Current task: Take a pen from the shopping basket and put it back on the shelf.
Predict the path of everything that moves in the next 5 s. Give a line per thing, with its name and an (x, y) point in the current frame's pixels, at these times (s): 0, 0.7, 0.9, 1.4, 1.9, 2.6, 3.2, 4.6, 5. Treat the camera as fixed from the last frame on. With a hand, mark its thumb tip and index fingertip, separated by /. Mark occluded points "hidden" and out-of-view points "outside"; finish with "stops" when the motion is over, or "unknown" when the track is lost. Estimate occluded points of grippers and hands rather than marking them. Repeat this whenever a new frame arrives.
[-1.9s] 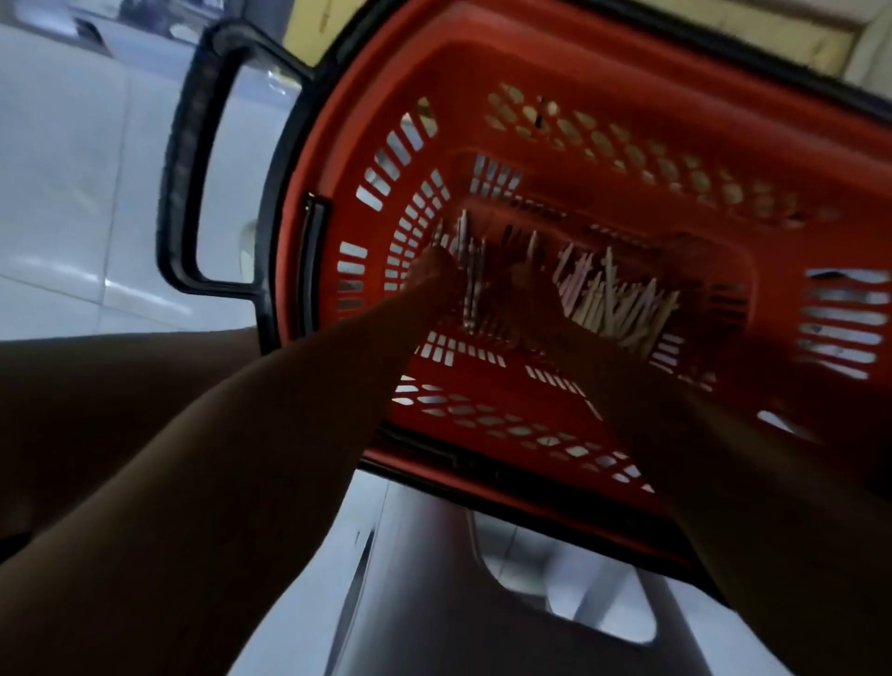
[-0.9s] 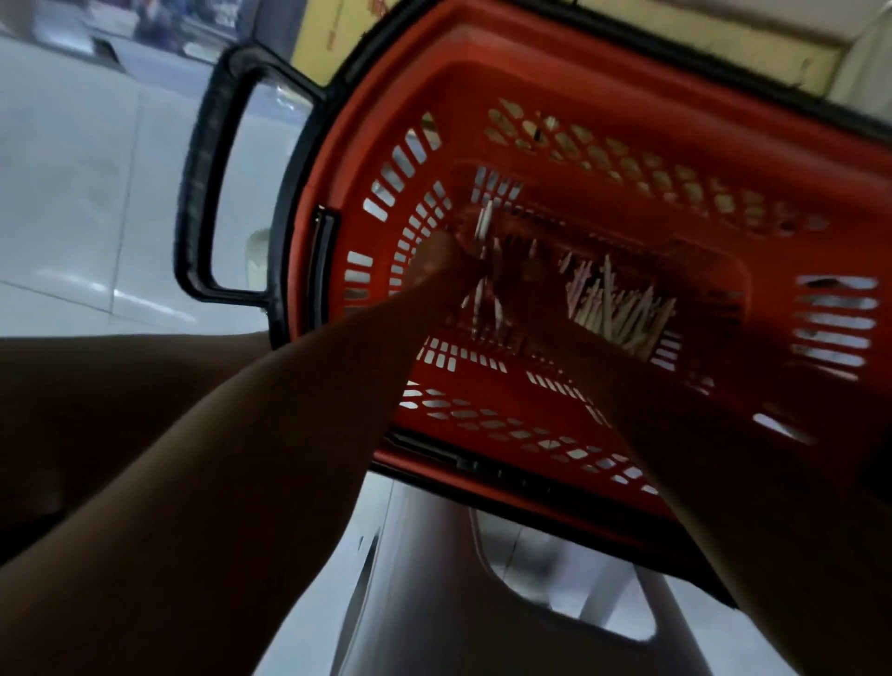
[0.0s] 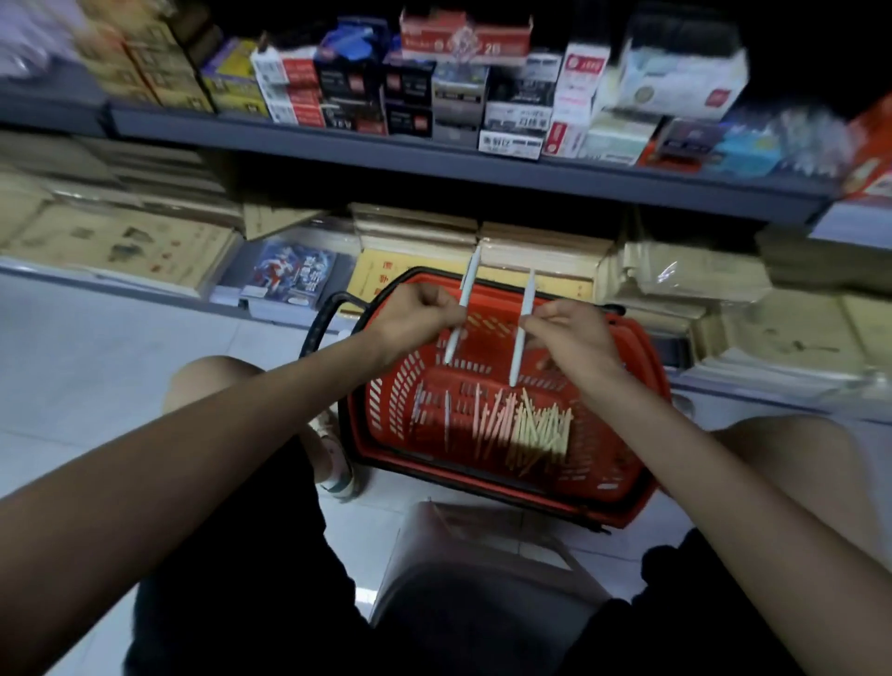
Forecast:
white retractable pen: (461, 305) (467, 321) (473, 322) (479, 332) (473, 339) (473, 155) outside outside outside
white retractable pen: (521, 329) (573, 355) (563, 357) (564, 368) (537, 393) (577, 138) outside hidden hidden
left hand: (460, 320)/(454, 328) (450, 330)/(466, 352) (466, 342)/(471, 359) (468, 349)/(491, 362) (462, 347)/(491, 358) (462, 163)/(496, 175) outside outside outside
right hand: (522, 319)/(527, 321) (567, 369)/(579, 357) (558, 370)/(571, 359) (573, 369)/(549, 373) (531, 384)/(526, 383) (505, 93)/(507, 91) outside unknown

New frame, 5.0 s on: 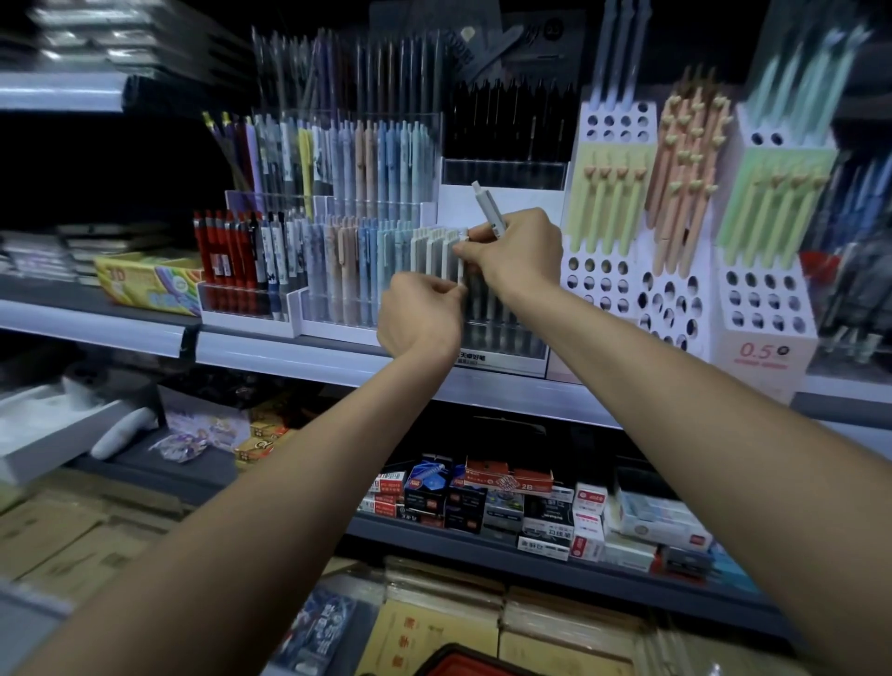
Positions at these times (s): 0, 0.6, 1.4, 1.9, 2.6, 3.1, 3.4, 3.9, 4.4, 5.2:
white retractable pen: (461, 282) (461, 285) (480, 285) (517, 284) hidden hidden hidden hidden hidden hidden
white retractable pen: (498, 224) (495, 231) (515, 229) (563, 288) (546, 338) (510, 287) (487, 260) (477, 285) (475, 287) (476, 294)
left hand: (457, 286)/(461, 296) (460, 287)/(462, 301) (459, 302)/(458, 315) (495, 343)/(493, 357) (540, 362)/(534, 360) (505, 301)/(502, 308) (484, 263)/(482, 279) (475, 295)/(473, 313) (474, 290)/(469, 300) (468, 310)/(471, 321)
right hand: (455, 241)/(472, 244) (455, 246)/(473, 251) (473, 234)/(495, 254) (548, 285)/(531, 308) (520, 300)/(538, 298) (497, 245)/(517, 236) (477, 220)/(492, 211) (465, 254)/(482, 250) (467, 247)/(482, 252) (469, 278)/(481, 270)

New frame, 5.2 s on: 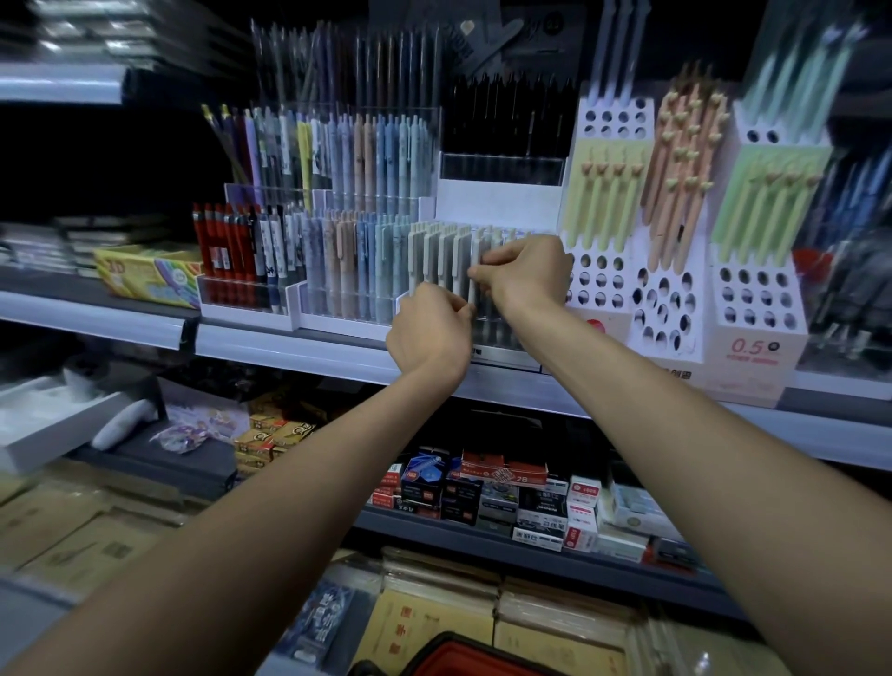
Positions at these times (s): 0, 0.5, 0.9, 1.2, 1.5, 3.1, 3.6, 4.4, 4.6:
white retractable pen: (472, 289) (495, 288) hidden hidden hidden hidden hidden hidden hidden
left hand: (465, 304)/(467, 315) (461, 351)/(465, 358) (514, 465)/(491, 367) (550, 559)/(528, 443) (558, 652)/(530, 535) unknown
right hand: (465, 273)/(478, 265) (499, 317)/(498, 296) (538, 454)/(588, 344) (582, 556)/(636, 431) (587, 669)/(634, 540) unknown

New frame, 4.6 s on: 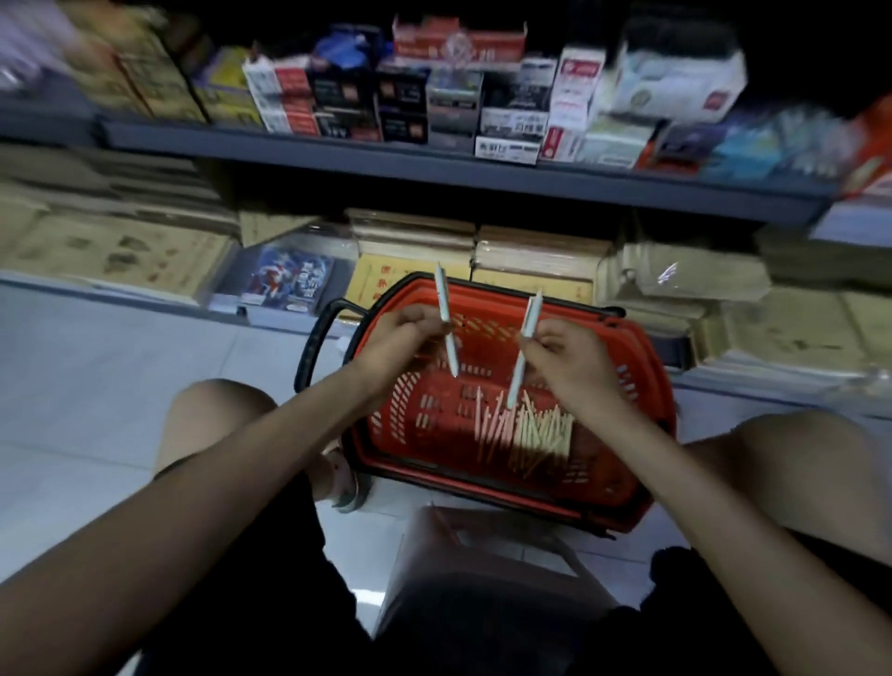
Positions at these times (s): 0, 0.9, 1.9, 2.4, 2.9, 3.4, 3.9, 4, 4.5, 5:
white retractable pen: (446, 321) (443, 354) (441, 315) outside hidden hidden hidden hidden outside hidden
white retractable pen: (524, 350) (556, 377) (572, 335) outside hidden hidden hidden hidden hidden hidden
left hand: (448, 328)/(451, 334) (437, 376)/(455, 376) (445, 327)/(458, 327) (400, 29)/(448, 19) outside unknown
right hand: (514, 337)/(527, 360) (552, 372)/(527, 367) (512, 328)/(522, 324) outside unknown

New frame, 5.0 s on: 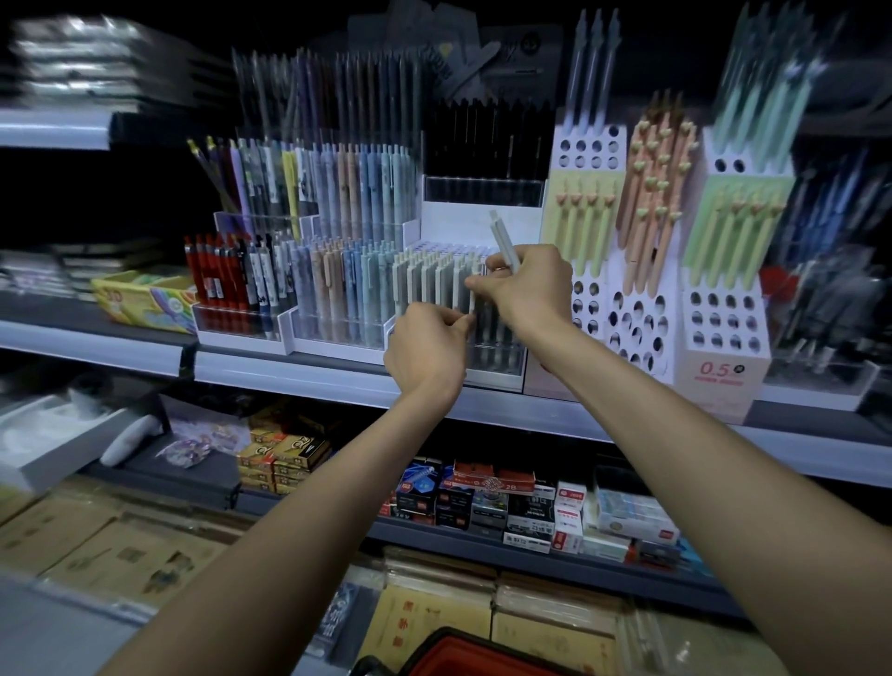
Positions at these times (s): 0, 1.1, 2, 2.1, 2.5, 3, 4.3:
white retractable pen: (471, 302) (489, 315) hidden hidden hidden hidden hidden
white retractable pen: (509, 255) (507, 361) (499, 285) (498, 289) (489, 309) (487, 308) (502, 315)
left hand: (467, 311)/(466, 328) (508, 376)/(503, 374) (496, 293)/(492, 297) (493, 296)/(492, 305) (484, 322)/(485, 332) (481, 319)/(483, 322) (476, 340)/(474, 348)
right hand: (467, 277)/(487, 273) (516, 338)/(512, 328) (495, 258)/(503, 260) (495, 261)/(504, 264) (489, 284)/(496, 285) (486, 283)/(494, 285) (510, 318)/(508, 311)

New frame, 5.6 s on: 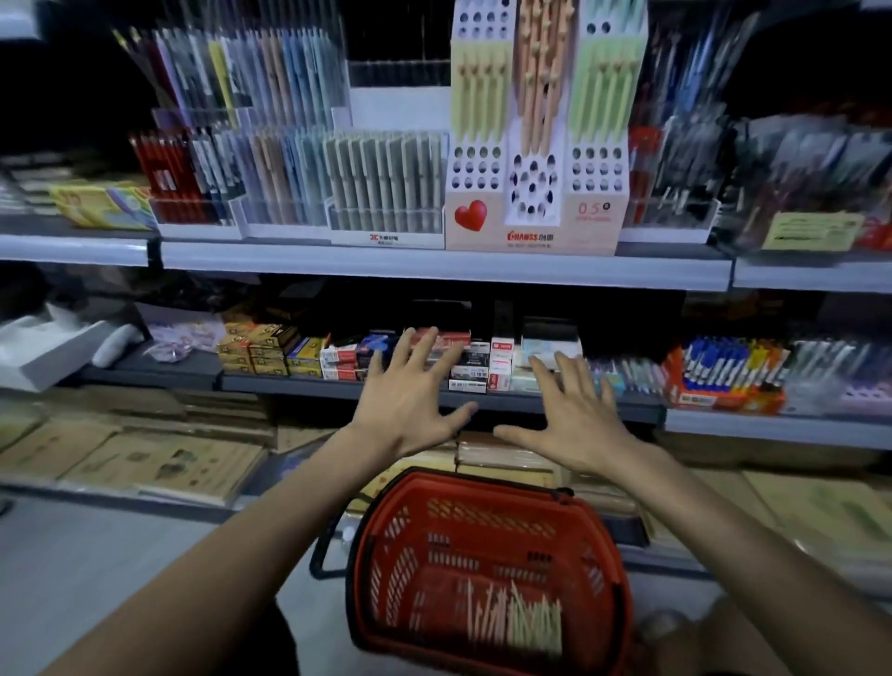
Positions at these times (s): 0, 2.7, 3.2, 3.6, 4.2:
pale yellow pen: hidden (502, 566) (473, 519) (448, 518) (454, 518)
pale yellow pen: hidden (532, 577) (518, 520) (526, 543) (503, 528)
left hand: (477, 401)/(461, 336) (500, 571)/(502, 569) (473, 512)/(485, 514) (448, 524)/(463, 510) (454, 524)/(462, 516)
right hand: (493, 426)/(533, 352) (528, 570)/(524, 586) (520, 511)/(512, 506) (521, 530)/(525, 522) (495, 532)/(489, 529)

